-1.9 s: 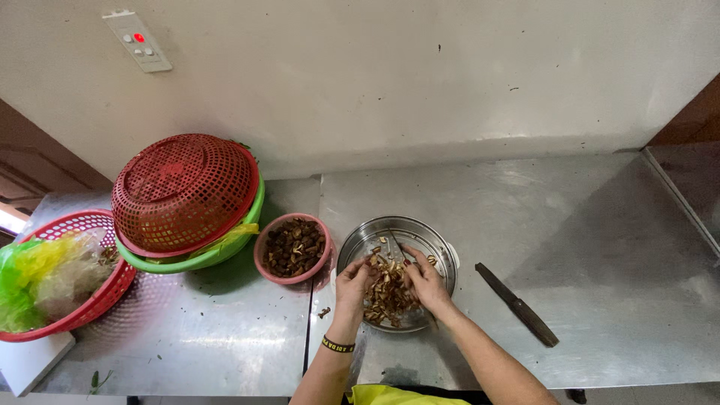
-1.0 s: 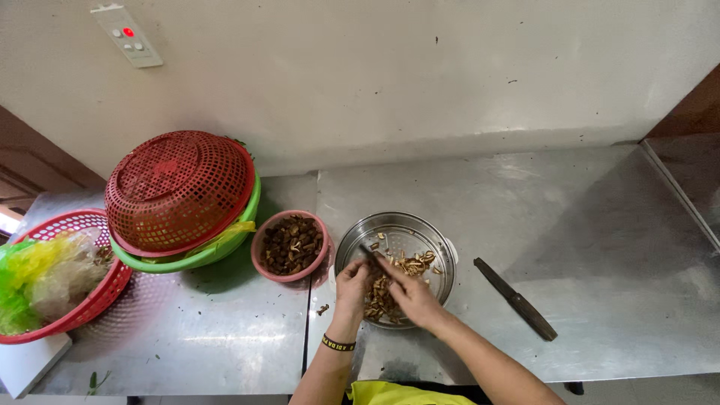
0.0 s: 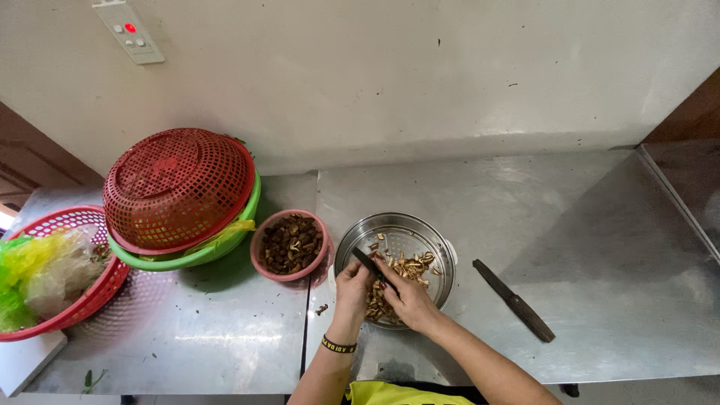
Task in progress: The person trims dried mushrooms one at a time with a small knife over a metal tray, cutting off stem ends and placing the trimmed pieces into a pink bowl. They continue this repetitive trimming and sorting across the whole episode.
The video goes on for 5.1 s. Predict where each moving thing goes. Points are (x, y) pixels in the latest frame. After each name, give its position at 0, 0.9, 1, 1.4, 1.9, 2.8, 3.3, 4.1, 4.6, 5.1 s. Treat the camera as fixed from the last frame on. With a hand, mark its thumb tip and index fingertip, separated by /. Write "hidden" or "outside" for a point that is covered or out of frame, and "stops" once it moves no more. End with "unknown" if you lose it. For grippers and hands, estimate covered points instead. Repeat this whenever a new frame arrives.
small dark-bladed knife: (389, 285) (399, 273) (405, 276) (405, 283) (407, 285) (395, 288) (393, 289) (405, 282) (412, 279) (392, 284)
left hand: (368, 257)/(374, 254) (373, 262)/(373, 260) (370, 263)/(371, 260) (375, 271)/(373, 261) (376, 265)/(381, 264) stops
right hand: (385, 290)/(377, 258) (391, 268)/(384, 250) (397, 263)/(391, 244) (400, 267)/(405, 293) (406, 277)/(392, 265) (385, 289)/(379, 265) (386, 288)/(379, 258) (397, 275)/(393, 250) (408, 264)/(403, 247) (385, 284)/(380, 254)

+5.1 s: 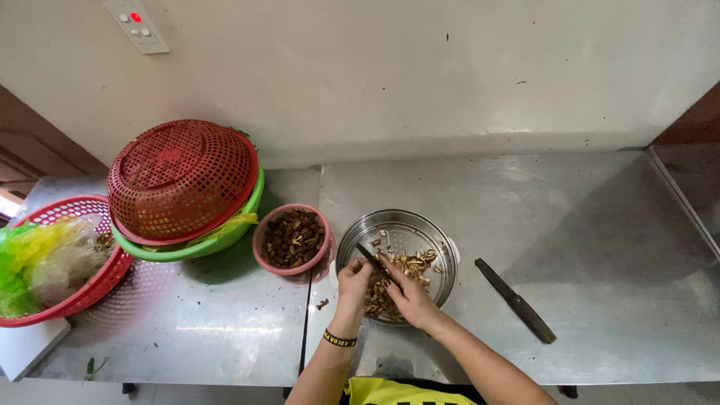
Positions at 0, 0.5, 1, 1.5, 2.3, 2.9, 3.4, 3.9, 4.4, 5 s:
small dark-bladed knife: (393, 281) (391, 278) (409, 271) (394, 285) (393, 282) (402, 274) (393, 286) (409, 277) (416, 276) (379, 280)
left hand: (372, 259)/(375, 256) (378, 261)/(382, 260) (372, 261)/(374, 260) (375, 263)/(379, 262) (373, 260)/(376, 260) (374, 264)/(377, 264) (373, 269)/(377, 266) (379, 271)/(375, 268) (301, 243)/(302, 236) (355, 237)/(360, 238)
right hand: (385, 280)/(381, 251) (388, 278)/(385, 260) (405, 267)/(399, 243) (391, 290)/(384, 261) (393, 284)/(385, 257) (399, 267)/(389, 254) (390, 291)/(380, 266) (404, 267)/(395, 251) (416, 270)/(408, 258) (377, 282)/(373, 253)

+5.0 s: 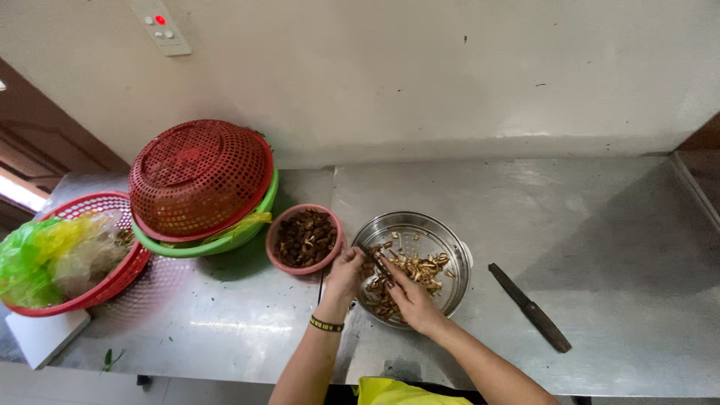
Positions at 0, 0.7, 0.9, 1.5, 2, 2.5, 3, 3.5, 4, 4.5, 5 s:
small dark-bladed knife: (391, 282) (406, 276) (411, 269) (399, 281) (405, 278) (425, 278) (406, 281) (406, 282) (422, 278) (414, 284) (404, 280)
dried mushroom pieces: (364, 254) (387, 261) (385, 255) (376, 261) (376, 261) (381, 262) (384, 266) (381, 265) (378, 261) (384, 266) (382, 267)
left hand: (368, 239)/(373, 240) (394, 258)/(397, 253) (387, 252)/(390, 247) (381, 256)/(385, 252) (380, 254)/(382, 255) (385, 259)/(387, 260) (390, 262)/(392, 261) (388, 261)/(391, 258) (383, 258)/(385, 258) (389, 263)/(391, 263) (390, 264)/(392, 264)
right hand: (390, 285)/(385, 256) (402, 276)/(396, 252) (406, 267)/(402, 243) (392, 284)/(391, 253) (403, 283)/(399, 253) (418, 264)/(416, 245) (399, 279)/(395, 255) (401, 288)/(397, 258) (418, 277)/(413, 250) (407, 271)/(402, 253) (398, 279)/(395, 256)

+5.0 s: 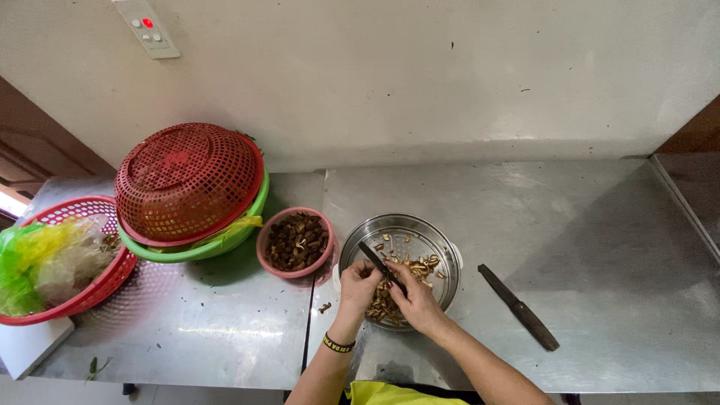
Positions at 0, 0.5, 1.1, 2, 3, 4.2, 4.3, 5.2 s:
small dark-bladed knife: (395, 281) (429, 282) (422, 285) (398, 277) (392, 286) (403, 280) stops
dried mushroom pieces: hidden hidden hidden (372, 259) (364, 271) (375, 265) stops
left hand: (381, 266)/(383, 266) (378, 262)/(377, 261) (305, 220)/(300, 212) (374, 259)/(377, 256) (378, 268)/(379, 264) (384, 260)/(388, 258) stops
right hand: (389, 281)/(386, 257) (421, 267)/(415, 245) (413, 276)/(407, 257) (401, 279)/(388, 255) (390, 293)/(384, 261) (401, 281)/(395, 252) (397, 287)/(392, 257) (395, 281)/(388, 259)

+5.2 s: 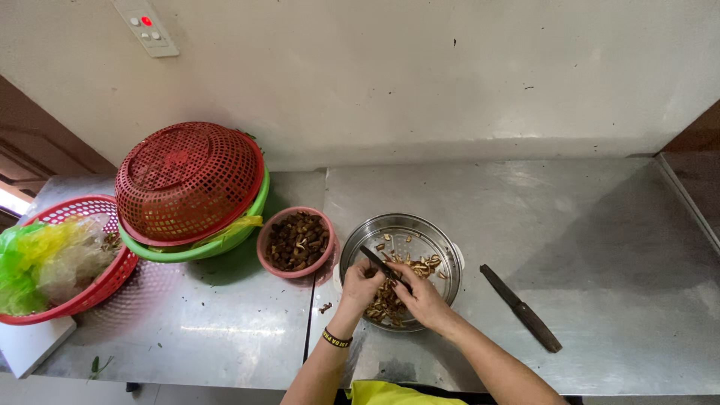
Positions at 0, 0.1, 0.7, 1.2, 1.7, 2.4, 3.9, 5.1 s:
small dark-bladed knife: (401, 282) (406, 284) (397, 286) (403, 282) (403, 291) (399, 290) (427, 291) (407, 291)
left hand: (387, 267)/(389, 262) (386, 267)/(388, 267) (381, 272)/(384, 267) (375, 269)/(379, 265) (381, 273)/(381, 272) (382, 274)/(386, 271) (310, 255)/(301, 239) (329, 250)/(332, 240)
right hand: (395, 285)/(387, 262) (400, 274)/(391, 259) (392, 288)/(384, 262) (402, 286)/(394, 262) (399, 281)/(391, 264) (397, 298)/(390, 269) (419, 282)/(411, 264) (403, 293)/(397, 268)

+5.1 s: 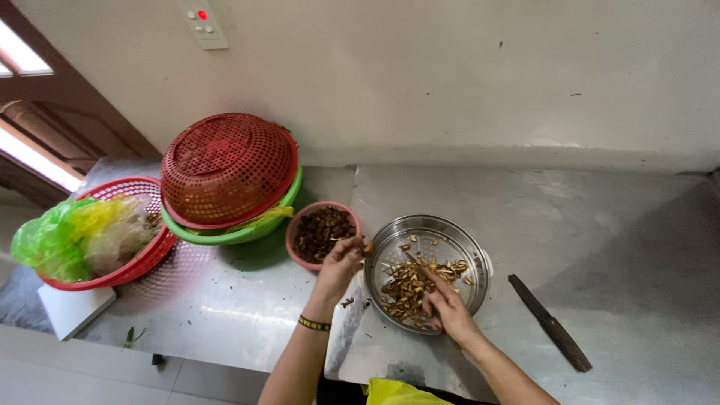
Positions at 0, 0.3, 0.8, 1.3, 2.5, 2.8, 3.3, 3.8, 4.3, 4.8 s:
small dark-bladed knife: (434, 292) (425, 298) (447, 279) (435, 294) (446, 289) (435, 288) (442, 288) (433, 293) (440, 289) (433, 295)
dried mushroom pieces: (366, 249) (391, 272) (404, 272) (403, 273) (407, 269) (400, 268) (406, 268) (401, 271) stops
left hand: (360, 245)/(363, 235) (397, 274)/(399, 267) (405, 276)/(407, 268) (410, 273)/(411, 267) (407, 272)/(409, 263) stops
right hand: (430, 294)/(425, 269) (423, 306)/(419, 271) (447, 278)/(438, 260) (428, 300)/(424, 272) (438, 271)/(429, 258) (435, 296)/(430, 265) (432, 275)/(424, 259) (427, 298)/(422, 263) (434, 271)/(423, 258) (426, 300)/(422, 267)

